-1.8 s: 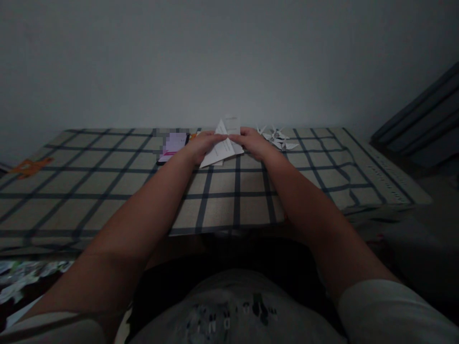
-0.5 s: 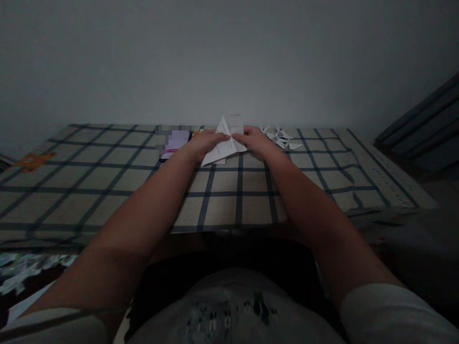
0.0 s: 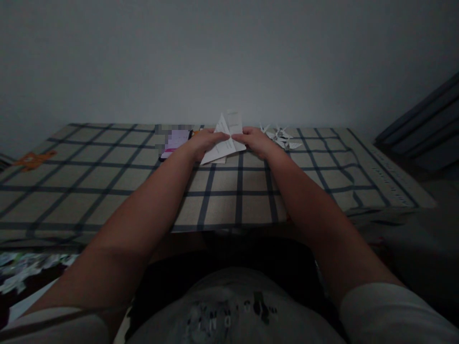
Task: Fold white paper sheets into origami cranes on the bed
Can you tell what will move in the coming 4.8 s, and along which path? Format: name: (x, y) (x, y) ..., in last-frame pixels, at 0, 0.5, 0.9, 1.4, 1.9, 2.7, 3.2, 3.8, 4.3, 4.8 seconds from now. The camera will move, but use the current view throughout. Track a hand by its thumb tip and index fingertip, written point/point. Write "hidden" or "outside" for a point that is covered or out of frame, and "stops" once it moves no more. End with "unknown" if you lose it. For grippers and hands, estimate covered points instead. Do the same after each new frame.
white printed paper sheet: (224, 143) (225, 144) (223, 143) (224, 144) (223, 142) (222, 143) (221, 142) (220, 137) stops

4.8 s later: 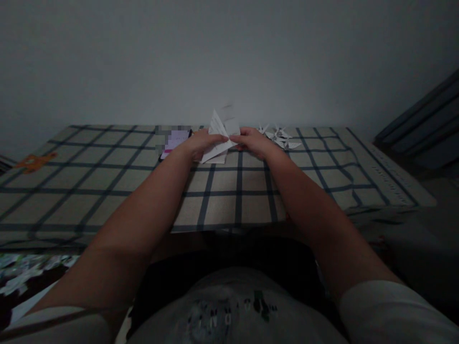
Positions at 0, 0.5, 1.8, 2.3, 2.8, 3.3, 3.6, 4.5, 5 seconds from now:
left hand: (227, 142)/(228, 134) (228, 140)/(228, 134) (228, 139)/(227, 134) (229, 138)/(229, 130) (231, 130)/(233, 127) (229, 132)/(230, 133) stops
right hand: (229, 139)/(229, 139) (230, 140)/(229, 141) (228, 136)/(229, 138) (230, 137)/(230, 138) (229, 129)/(230, 131) (230, 128)/(234, 131) (231, 132)/(232, 134) stops

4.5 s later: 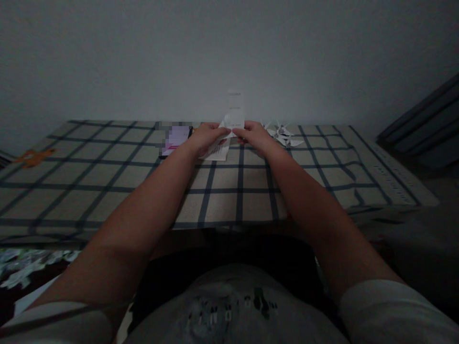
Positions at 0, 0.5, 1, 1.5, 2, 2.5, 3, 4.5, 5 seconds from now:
white paper strip: hidden hidden hidden hidden hidden hidden hidden (243, 108) (253, 119)
left hand: (229, 133)/(228, 135) (229, 132)/(228, 134) (228, 132)/(228, 132) (229, 134)/(229, 132) (228, 132)/(228, 130) (229, 135)/(229, 132) (229, 133)/(229, 130) (225, 130)/(223, 128) (225, 122)/(223, 121)

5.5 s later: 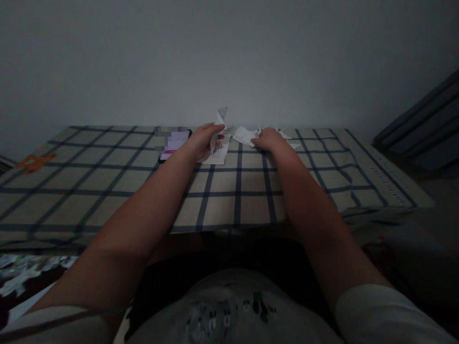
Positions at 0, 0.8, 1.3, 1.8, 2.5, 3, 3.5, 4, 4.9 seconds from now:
white printed paper sheet: (218, 127) (223, 129) (224, 134) (225, 131) (224, 126) (227, 132) stops
left hand: (226, 127)/(224, 128) (220, 118)/(222, 118) (221, 137)/(216, 117) (220, 133)/(220, 123) (218, 119)/(225, 123) (228, 135)/(224, 129) (225, 138)/(223, 132) (225, 137)/(224, 134) (228, 137)/(225, 139)
right hand: (253, 141)/(258, 142) (236, 133)/(240, 142) (238, 136)/(242, 142) (241, 139)/(235, 123) (230, 134)/(232, 140) (233, 131)/(237, 137) (230, 129)/(232, 131) (231, 127)/(232, 131) (234, 125)/(234, 128)

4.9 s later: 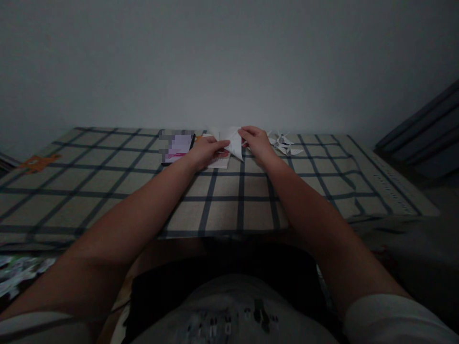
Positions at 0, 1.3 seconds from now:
left hand: (231, 141)/(228, 143) (224, 130)/(221, 136)

